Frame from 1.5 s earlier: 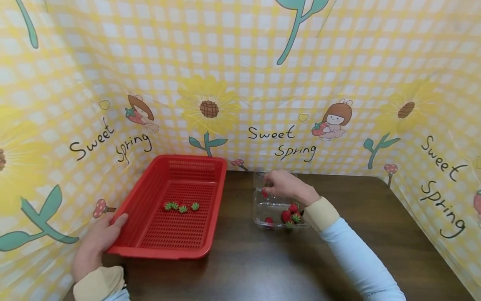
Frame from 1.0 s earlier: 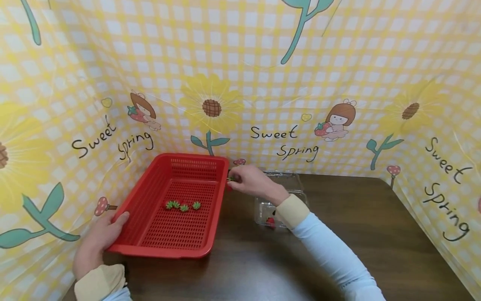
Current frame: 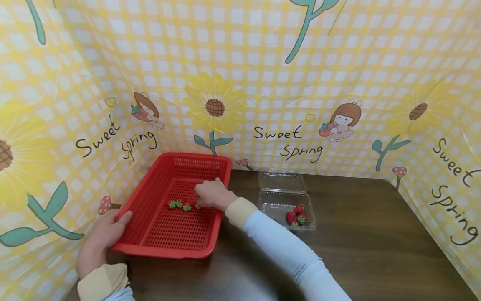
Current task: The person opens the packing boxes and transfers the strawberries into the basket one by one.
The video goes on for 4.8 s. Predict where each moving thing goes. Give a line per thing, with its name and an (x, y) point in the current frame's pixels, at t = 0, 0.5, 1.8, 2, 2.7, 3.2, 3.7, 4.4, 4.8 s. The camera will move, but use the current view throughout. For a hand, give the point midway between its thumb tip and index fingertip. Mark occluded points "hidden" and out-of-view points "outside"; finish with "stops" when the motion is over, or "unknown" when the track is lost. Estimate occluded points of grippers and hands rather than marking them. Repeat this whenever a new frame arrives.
red strawberry: (274, 223) (274, 223) (274, 223) (274, 223) (273, 219) (271, 208) (268, 195) (232, 184) (208, 188)
right hand: (193, 200) (194, 201) (255, 183) (262, 195) (263, 219) (262, 212) (254, 198) (220, 189) (197, 193)

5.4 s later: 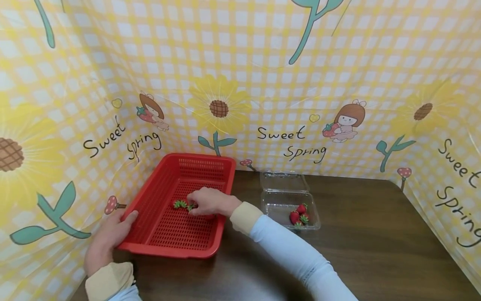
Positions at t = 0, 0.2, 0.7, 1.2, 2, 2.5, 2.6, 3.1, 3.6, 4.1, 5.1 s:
red strawberry: (193, 207) (192, 211) (195, 215) (199, 218) stops
red strawberry: (295, 217) (295, 217) (295, 217) (295, 217) (295, 217) (295, 217) (295, 217) (291, 207) (287, 198) (266, 189) (201, 188)
right hand: (184, 211) (183, 215) (188, 220) (189, 189) (253, 181) (279, 203) (279, 207) (281, 211) (279, 198) (254, 189) (190, 192)

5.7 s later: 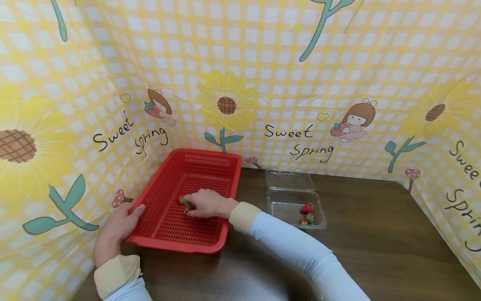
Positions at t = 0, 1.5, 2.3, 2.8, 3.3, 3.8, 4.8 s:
red strawberry: (189, 209) (182, 222) stops
red strawberry: (307, 209) (307, 209) (307, 209) (303, 204) (298, 199) (294, 194) (233, 186)
right hand: (181, 211) (214, 175) (281, 184) (294, 205) (295, 203) (285, 195) (222, 188)

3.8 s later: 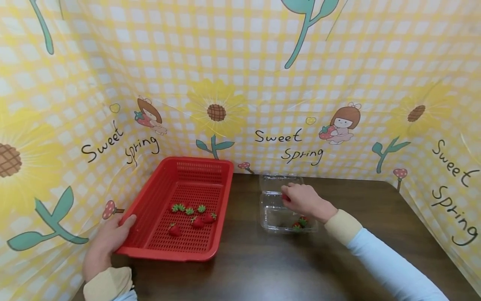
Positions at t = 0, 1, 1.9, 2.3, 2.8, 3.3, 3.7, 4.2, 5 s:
red strawberry: (286, 197) (225, 191) (213, 222) (207, 237) stops
red strawberry: (303, 222) (303, 222) (303, 222) (303, 222) (303, 222) (303, 222) (303, 222) (294, 209) (278, 188)
right hand: (277, 198) (214, 194) (193, 227) (189, 208) (228, 180) (271, 188) (289, 207) (291, 217) (269, 190)

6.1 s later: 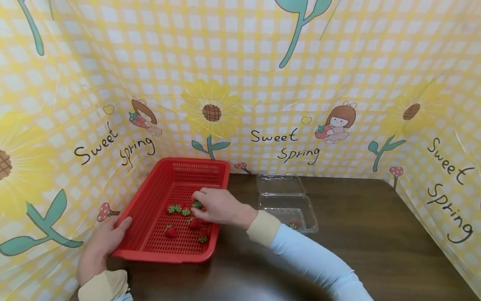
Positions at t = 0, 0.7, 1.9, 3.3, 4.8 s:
red strawberry: (198, 204) (184, 230) (189, 240) stops
right hand: (188, 206) (176, 233) (214, 203) (282, 222) unknown

